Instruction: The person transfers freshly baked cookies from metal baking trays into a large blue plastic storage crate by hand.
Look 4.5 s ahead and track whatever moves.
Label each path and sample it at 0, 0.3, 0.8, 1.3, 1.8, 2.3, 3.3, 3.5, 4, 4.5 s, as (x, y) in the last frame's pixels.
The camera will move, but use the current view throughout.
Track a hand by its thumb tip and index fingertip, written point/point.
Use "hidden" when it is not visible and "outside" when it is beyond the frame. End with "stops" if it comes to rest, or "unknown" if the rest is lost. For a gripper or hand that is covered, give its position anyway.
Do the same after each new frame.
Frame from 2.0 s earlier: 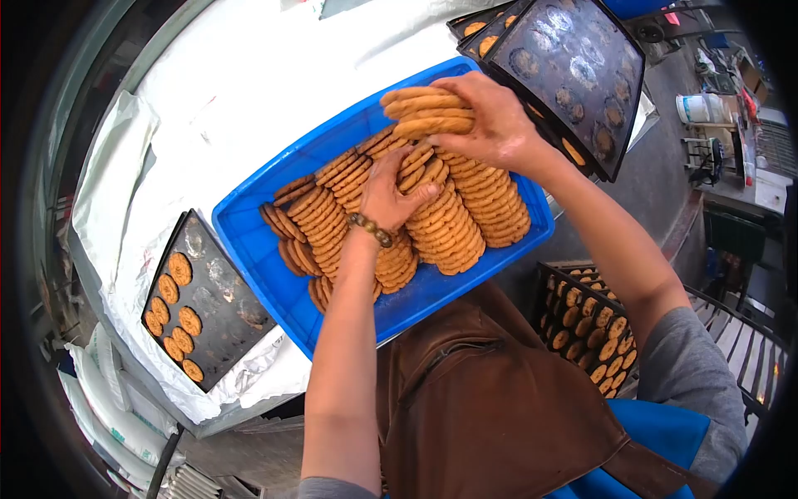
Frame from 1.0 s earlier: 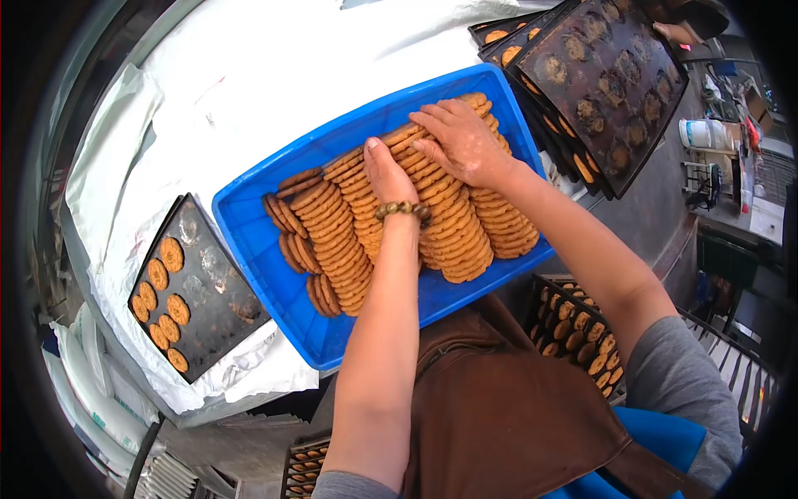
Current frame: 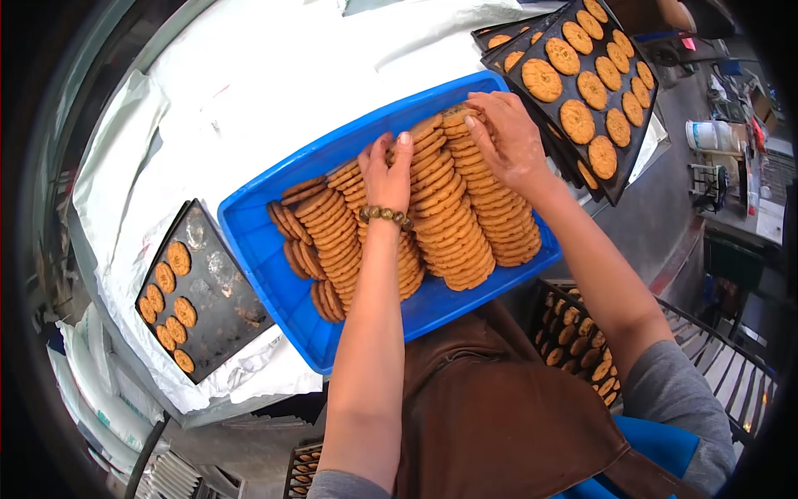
stack of round cookies: (183, 361) (183, 361) (183, 361) (183, 359) (165, 341) (169, 345) (161, 313) (151, 313) (151, 314) (158, 314)
stack of round cookies: (185, 312) (185, 312) (185, 312) (182, 316) (172, 336) (182, 338) (166, 280) (162, 284) (167, 322) (178, 353)
left hand: (409, 136)/(387, 137) (314, 217)/(299, 202) (196, 366)/(183, 367) (194, 366)/(171, 353) (176, 353)/(154, 331) (175, 351)/(155, 326) (163, 317)/(144, 305) (151, 312)/(145, 311) (151, 315)/(147, 307) (157, 318)/(145, 310)
right hand: (474, 120)/(475, 104) (425, 157)/(419, 132) (212, 314)/(200, 302) (191, 331)/(174, 307) (182, 346)/(164, 328) (178, 347)/(175, 321) (160, 293)/(164, 263) (155, 296)/(159, 267) (170, 320)/(164, 312) (189, 362)/(169, 341)

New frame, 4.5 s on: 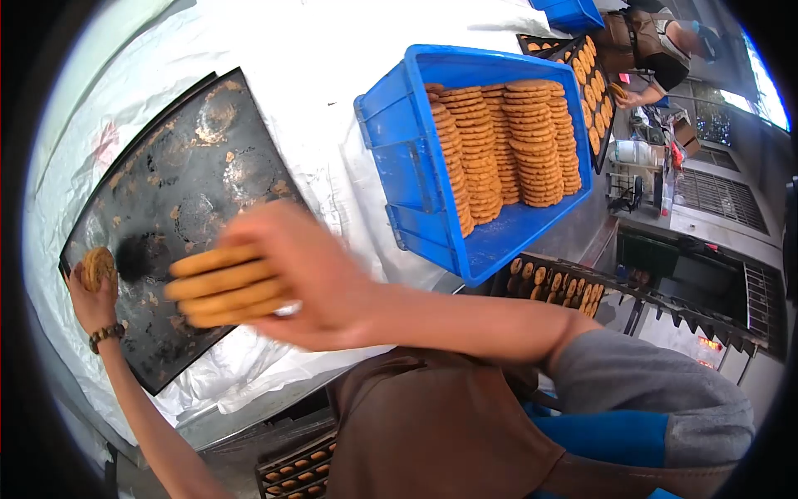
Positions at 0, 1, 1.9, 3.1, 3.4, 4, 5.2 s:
dark metal baking tray: (185, 225) (185, 225) (185, 225) (185, 225) (185, 225) (185, 225) (183, 245)
stack of round cookies: (98, 269) (548, 191) (536, 177) (536, 173) (545, 170) (543, 170) hidden
stack of round cookies: (231, 286) (539, 200) (567, 192) (567, 192) (567, 192) (567, 192) hidden
left hand: (96, 276)/(78, 262) (522, 210)/(525, 177) (530, 189)/(512, 168) (524, 164)/(499, 159) (538, 164)/(520, 160) (537, 171)/(525, 159) (229, 328)/(240, 326)
right hand: (248, 312)/(228, 246) (549, 210)/(534, 194) (528, 148)/(526, 142) (556, 204)/(558, 181) (550, 210)/(553, 189) (561, 191)/(561, 180) (287, 191)/(304, 194)

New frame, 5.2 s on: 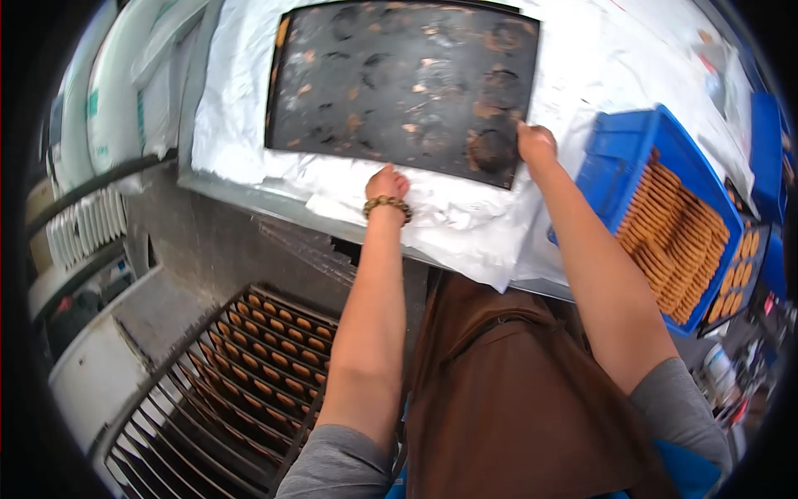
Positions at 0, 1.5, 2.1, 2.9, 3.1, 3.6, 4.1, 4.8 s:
dark metal baking tray: (401, 90) (264, 283) (309, 270) hidden hidden hidden hidden hidden
stack of round cookies: hidden (405, 121) (405, 121) (413, 119) (418, 122) (372, 117) (342, 117) (309, 126)
stack of round cookies: hidden (462, 130) (462, 130) (461, 138) (466, 129) (475, 88) (423, 70) (358, 76)
left hand: (386, 162)/(395, 170) (253, 317)/(270, 314) (309, 277)/(302, 282) (404, 133)/(410, 105) (414, 123)/(429, 93) (378, 120)/(370, 94) (345, 125)/(325, 104) (308, 131)/(287, 111)
right hand: (517, 122)/(522, 137) (298, 329)/(292, 322) (380, 173)/(382, 157) (461, 149)/(483, 124) (465, 133)/(485, 123) (475, 87)/(496, 72) (414, 72)/(437, 54) (349, 79)/(376, 41)

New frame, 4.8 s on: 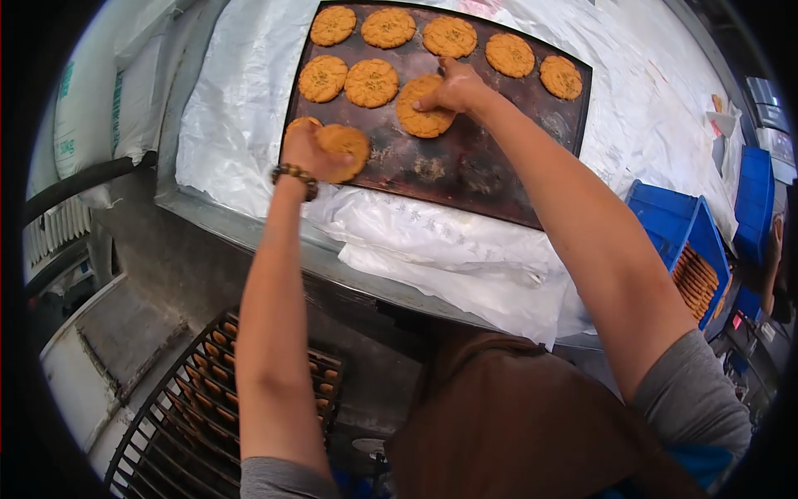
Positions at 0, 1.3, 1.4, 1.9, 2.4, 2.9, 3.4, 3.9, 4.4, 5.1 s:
stack of round cookies: (339, 152) (354, 96) (351, 97) (383, 112) (611, 211) (700, 263) (691, 265) (688, 269) (694, 263) hidden
stack of round cookies: (425, 106) (544, 88) (539, 90) (542, 96) (700, 293) (679, 300) stops
left hand: (346, 161)/(315, 130) (363, 108)/(353, 57) (359, 108)/(350, 55) (394, 126)/(385, 82) (639, 247)/(652, 200) (704, 284)/(719, 263) (702, 290)/(700, 264) (703, 283)/(697, 265) (704, 276)/(697, 254) (721, 282)/(714, 252)
right hand: (416, 108)/(445, 65) (530, 93)/(555, 60) (547, 89)/(561, 70) (551, 117)/(572, 89) (700, 311)/(722, 289) (685, 322)/(693, 291) (705, 319)/(714, 310) (710, 282)/(718, 275) (706, 285)/(710, 275) (734, 275)/(735, 269)

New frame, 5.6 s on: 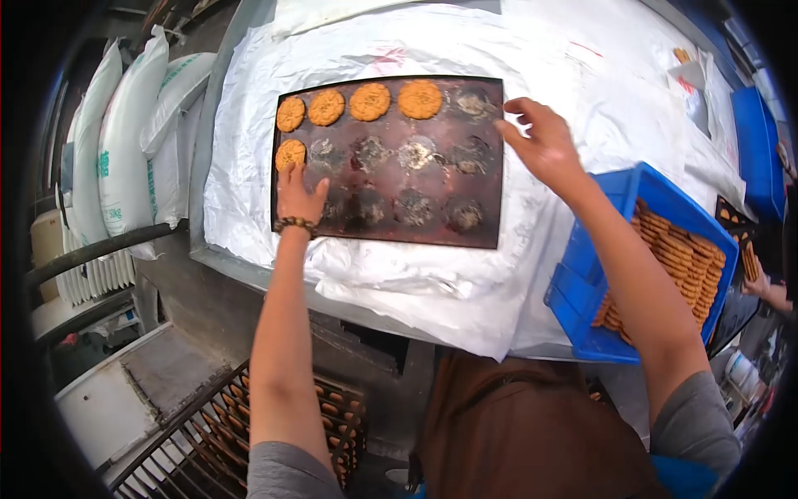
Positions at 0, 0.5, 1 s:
stack of round cookies: (291, 156) (294, 155) (295, 118)
stack of round cookies: (420, 99) (414, 98) (364, 102)
left hand: (322, 181)/(301, 164) (301, 174)/(286, 139) (308, 134)/(284, 105)
right hand: (504, 125)/(510, 110) (398, 116)/(421, 87) (357, 121)/(375, 86)

